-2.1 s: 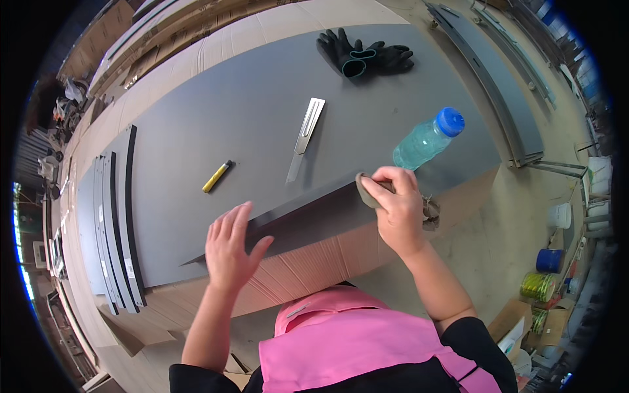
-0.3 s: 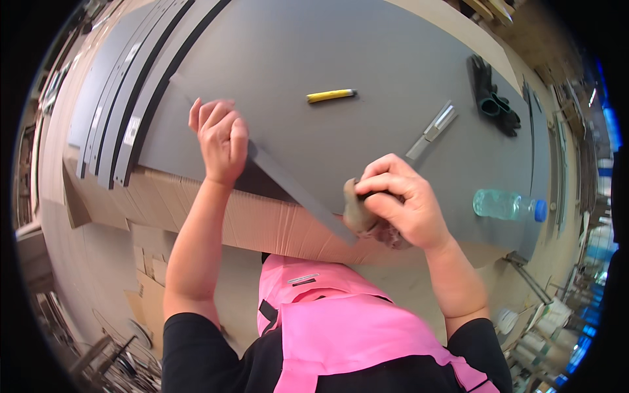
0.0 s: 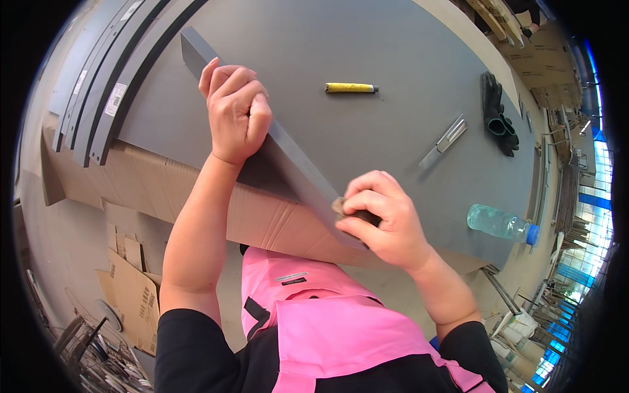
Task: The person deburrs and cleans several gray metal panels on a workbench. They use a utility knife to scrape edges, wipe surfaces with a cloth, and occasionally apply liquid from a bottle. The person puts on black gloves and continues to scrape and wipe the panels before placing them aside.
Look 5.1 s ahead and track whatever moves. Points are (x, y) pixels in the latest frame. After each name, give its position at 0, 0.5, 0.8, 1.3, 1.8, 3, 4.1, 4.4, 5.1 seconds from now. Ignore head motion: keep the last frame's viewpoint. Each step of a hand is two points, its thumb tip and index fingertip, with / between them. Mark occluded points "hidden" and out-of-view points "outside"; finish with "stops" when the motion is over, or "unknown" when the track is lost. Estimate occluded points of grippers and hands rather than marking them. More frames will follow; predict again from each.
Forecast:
narrow gray panel: (278, 152) (262, 157) (267, 160) (269, 158) (274, 175) (264, 160) (252, 154) (300, 158) (335, 204)
brown cloth: (354, 211) (311, 207) (330, 232) (384, 267) (261, 163) (280, 161) (398, 279) (414, 270) (482, 267)
left hand: (261, 98)/(259, 104) (243, 108)/(245, 116) (242, 108)/(244, 115) (241, 104)/(247, 111) (241, 102)/(245, 110) (259, 113)/(261, 121) (222, 135)/(235, 109) (236, 171)/(225, 146) (250, 234)/(234, 211)
right hand: (338, 219)/(348, 208) (317, 228)/(327, 221) (322, 242)/(339, 236) (380, 264)/(390, 260) (265, 174)/(274, 168) (280, 180)/(288, 177) (437, 265)/(434, 260) (457, 257)/(454, 251) (545, 194)/(536, 204)

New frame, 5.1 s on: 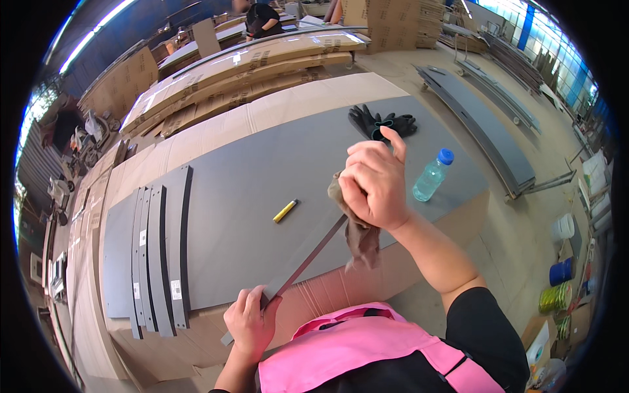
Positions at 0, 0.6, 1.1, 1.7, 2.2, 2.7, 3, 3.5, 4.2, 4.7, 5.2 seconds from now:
narrow gray panel: (300, 263) (254, 216) (236, 230) (258, 321) outside outside hidden hidden hidden hidden outside
brown cloth: (358, 228) (303, 231) (252, 278) (253, 307) (266, 352) outside outside outside hidden hidden outside
left hand: (278, 299)/(262, 289) (261, 278)/(247, 271) (271, 290)/(259, 265) (320, 356)/(294, 341) outside unknown
right hand: (345, 175)/(353, 179) (265, 230)/(258, 228) (257, 281)/(228, 262) (236, 309)/(221, 310) (214, 371)/(196, 378) outside outside outside unknown

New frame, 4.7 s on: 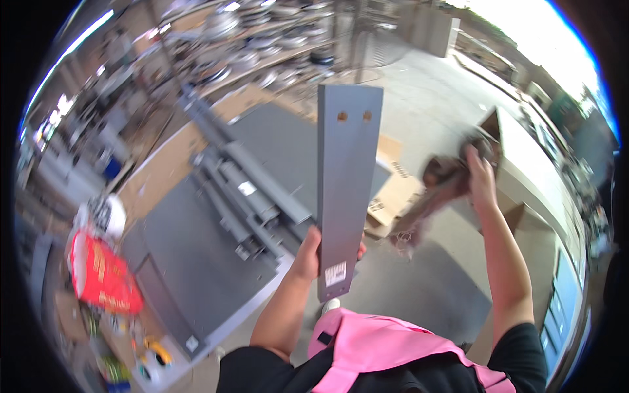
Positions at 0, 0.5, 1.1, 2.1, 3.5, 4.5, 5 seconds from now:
narrow gray panel: (343, 196) (259, 204) hidden hidden hidden hidden hidden
narrow gray panel: (547, 351) (547, 351) (547, 351) (550, 357) (543, 369) stops
brown cloth: (442, 187) (468, 304) (449, 355) outside (535, 372) (537, 379) (532, 379)
left hand: (303, 223)/(355, 224) (261, 199)/(258, 205) (360, 252)/(363, 239) (533, 344)/(542, 340) (521, 360)/(530, 357) stops
right hand: (471, 148)/(462, 150) (501, 283)/(489, 285) (479, 353)/(466, 352) (536, 389)/(534, 389) (531, 366)/(535, 360) (533, 372)/(534, 370) (526, 373)/(531, 372)

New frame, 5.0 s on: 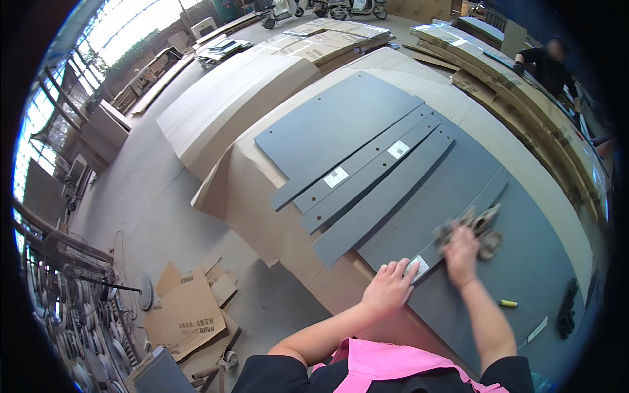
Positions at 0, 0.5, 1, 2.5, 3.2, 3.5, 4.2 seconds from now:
narrow gray panel: (457, 228) (452, 239) (450, 242) (443, 242) (429, 235) (422, 242) (422, 248)
brown cloth: (470, 232) (463, 262) (412, 296) (481, 218) (444, 234) (469, 199) (455, 219)
left hand: (411, 287)/(415, 264) (382, 280)/(385, 272) (361, 261)/(385, 271) (334, 332)/(334, 306) (337, 314)/(338, 306) (333, 320)/(332, 313) (345, 304)/(348, 305)
right hand: (445, 250)/(453, 230) (431, 268)/(429, 261) (413, 290)/(414, 273) (495, 189)/(491, 187) (414, 258)/(407, 254) (445, 201)/(443, 193) (430, 230)/(427, 220)

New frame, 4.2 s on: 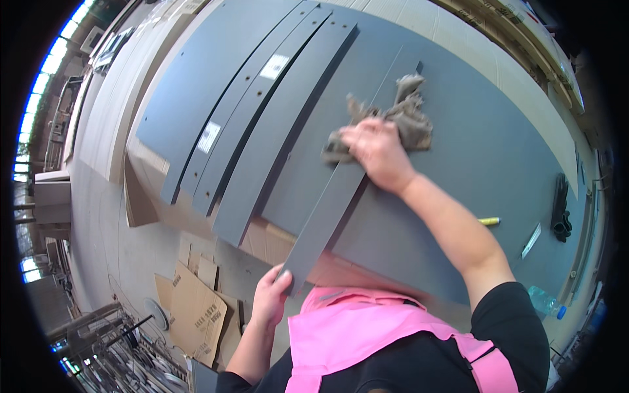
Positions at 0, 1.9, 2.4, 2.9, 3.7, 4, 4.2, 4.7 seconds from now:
narrow gray panel: (349, 177) (418, 195) (416, 197) (405, 212) (410, 225) stops
brown cloth: (388, 123) (450, 131) (450, 131) (450, 131) hidden hidden hidden hidden
yellow touch-up crayon: (488, 221) (477, 233) (479, 298) (432, 317) (423, 315) stops
left hand: (285, 269)/(293, 265) (395, 271)/(380, 277) (424, 243)/(431, 227) (421, 241)/(420, 234) (425, 240)/(424, 233) stops
right hand: (353, 150)/(344, 138) (471, 216)/(477, 219) (471, 293)/(472, 278) (421, 316)/(417, 305) (413, 307)/(413, 300) (415, 308)/(417, 301) (415, 306)/(417, 299) (414, 310)/(416, 304)

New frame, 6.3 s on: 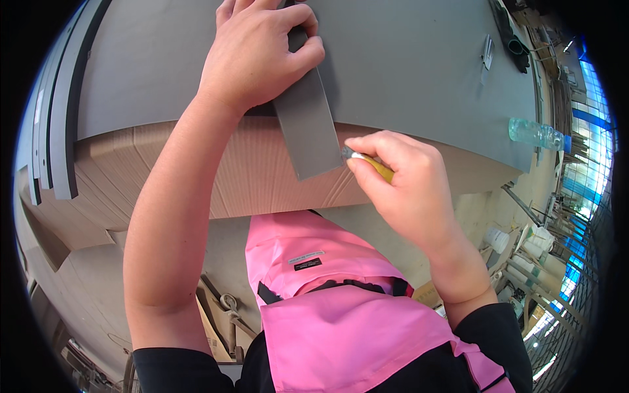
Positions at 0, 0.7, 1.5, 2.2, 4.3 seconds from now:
narrow gray panel: hidden (286, 46) (285, 47) (278, 46) (266, 24)
yellow touch-up crayon: (371, 165) (366, 165) (368, 166) (357, 186) (424, 219)
right hand: (355, 164)/(355, 155) (355, 162)/(356, 154) (332, 145)/(345, 156) (325, 184)/(338, 188) (417, 194)/(420, 199)

